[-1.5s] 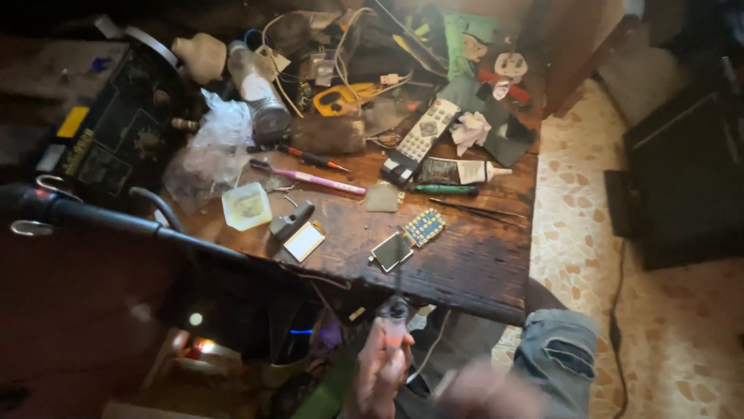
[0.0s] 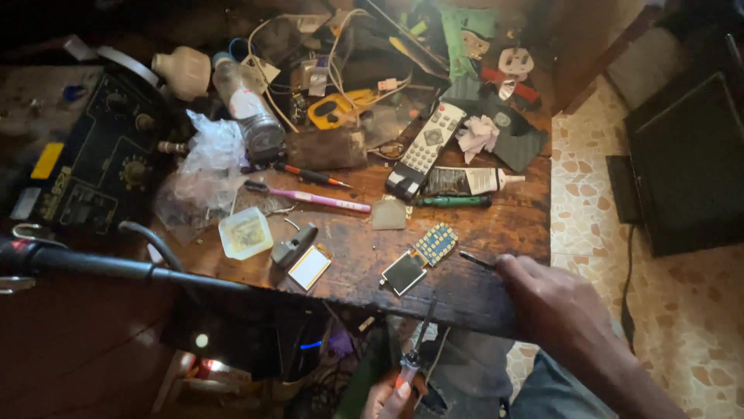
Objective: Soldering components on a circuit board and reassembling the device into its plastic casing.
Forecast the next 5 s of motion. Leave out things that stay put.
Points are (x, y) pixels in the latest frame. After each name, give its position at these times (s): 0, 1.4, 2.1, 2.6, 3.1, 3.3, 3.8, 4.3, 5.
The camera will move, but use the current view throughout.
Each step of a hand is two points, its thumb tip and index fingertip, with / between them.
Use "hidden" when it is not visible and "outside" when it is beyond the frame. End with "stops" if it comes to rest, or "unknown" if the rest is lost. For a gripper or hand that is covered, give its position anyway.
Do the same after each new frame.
soldering iron with translucent handle: (410, 361) (401, 360) (396, 363) (396, 363) (404, 365) (402, 365) (398, 356) (398, 369) (398, 358)
dark metal tweezers: (488, 264) (460, 299) (466, 307) (467, 306) (464, 303) (464, 306) (461, 301) (472, 307) (487, 289)
left hand: (407, 382)/(424, 396) (393, 371)/(408, 374) (403, 381)/(406, 374) (398, 375)/(406, 374) (389, 378)/(393, 369) (387, 378)/(391, 360) (394, 382)/(381, 352) (393, 384)/(384, 367) (383, 375)/(380, 366)
right hand: (509, 309)/(494, 273) (477, 313)/(478, 291) (486, 314)/(484, 303) (486, 327)/(486, 301) (487, 325)/(488, 309) (489, 316)/(481, 305) (491, 268)/(482, 282) (500, 317)/(496, 308) (490, 300)/(493, 297)

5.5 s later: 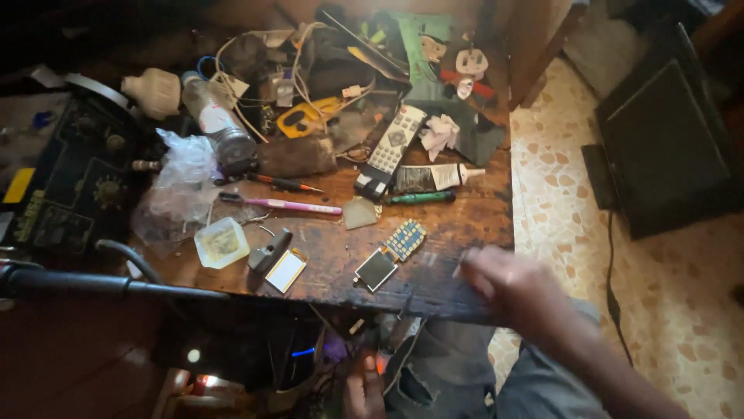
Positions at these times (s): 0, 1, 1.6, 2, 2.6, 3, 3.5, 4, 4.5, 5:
soldering iron with translucent handle: (386, 351) (443, 326) (525, 268) (521, 259) (484, 300) (474, 318) (474, 310) (464, 298) (468, 307) (459, 288)
dark metal tweezers: (460, 267) (455, 226) (465, 235) stops
left hand: (369, 366)/(375, 361) (436, 355)/(445, 351) (532, 301)/(546, 313) (543, 305)/(532, 302) (378, 304)/(363, 284) (378, 290)/(360, 264) (377, 286)/(364, 265) (380, 278)/(366, 256) (383, 278)/(367, 256) (376, 276)/(362, 254)
right hand: (461, 280)/(466, 280) (467, 240)/(470, 235) unknown

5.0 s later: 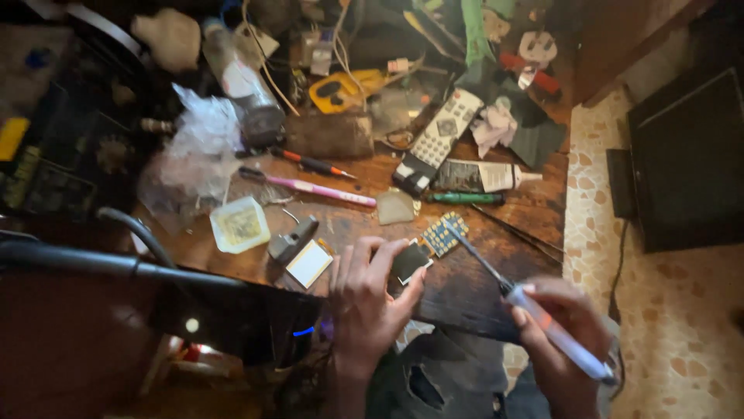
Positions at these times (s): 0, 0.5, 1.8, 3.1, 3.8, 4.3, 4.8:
soldering iron with translucent handle: (514, 294) (500, 316) (500, 320) (496, 317) stops
right hand: (517, 313)/(531, 294) (499, 334)/(508, 317) (498, 335)/(507, 322) (496, 336)/(502, 321) stops

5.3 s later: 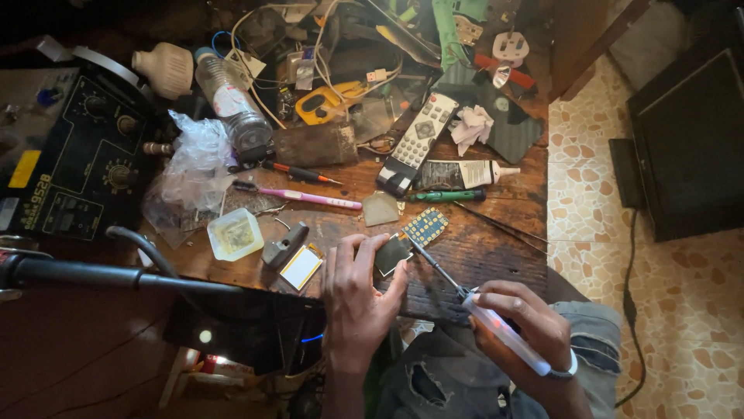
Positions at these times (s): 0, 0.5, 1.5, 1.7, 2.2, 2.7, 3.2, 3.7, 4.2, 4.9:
soldering iron with translucent handle: (470, 300) (469, 299) (472, 310) (475, 319) (474, 307) (472, 298) (471, 299) (474, 301) (474, 302) (475, 308)
right hand: (474, 322)/(473, 304) (471, 322)/(473, 302) (478, 341)/(475, 309) (481, 356)/(479, 317) (480, 337)/(477, 304) (485, 325)/(472, 301) (474, 325)/(470, 307) stops

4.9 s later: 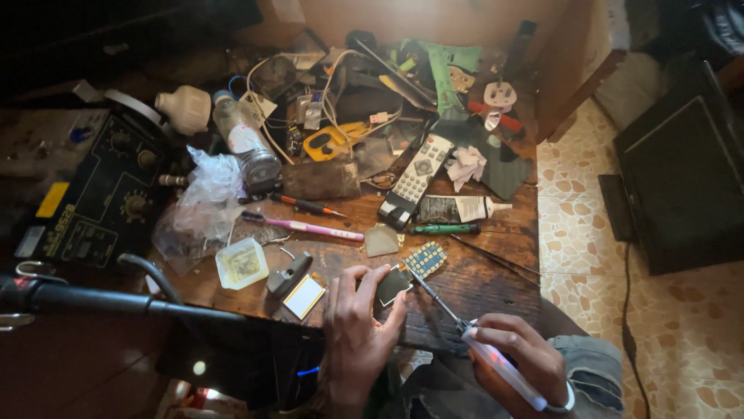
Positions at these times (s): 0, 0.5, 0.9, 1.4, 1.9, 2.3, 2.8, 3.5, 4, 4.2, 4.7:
right hand: (472, 351)/(470, 336) (472, 353)/(473, 336) (474, 357)/(473, 337) (472, 354)/(472, 339) (478, 363)/(476, 339) (476, 356)/(476, 341) (481, 357)/(481, 346) (480, 355)/(480, 342) (478, 360)/(481, 347) (477, 354)/(478, 343) (478, 353)/(483, 338)

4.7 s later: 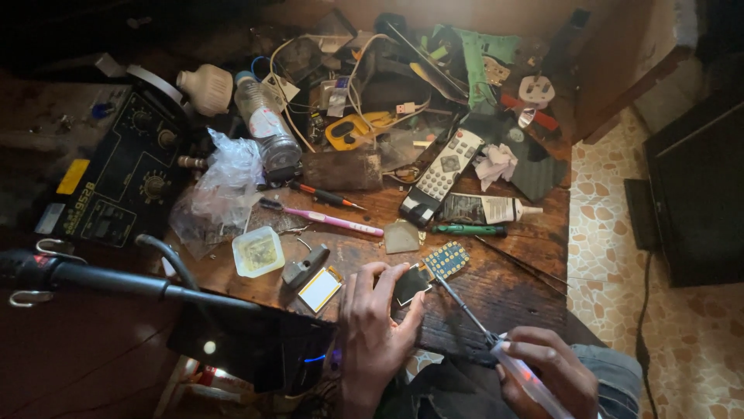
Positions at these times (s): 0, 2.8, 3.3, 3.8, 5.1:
soldering iron with translucent handle: (495, 346) hidden hidden hidden outside
blue phone circuit board with screen: (428, 272) hidden hidden hidden (401, 305)

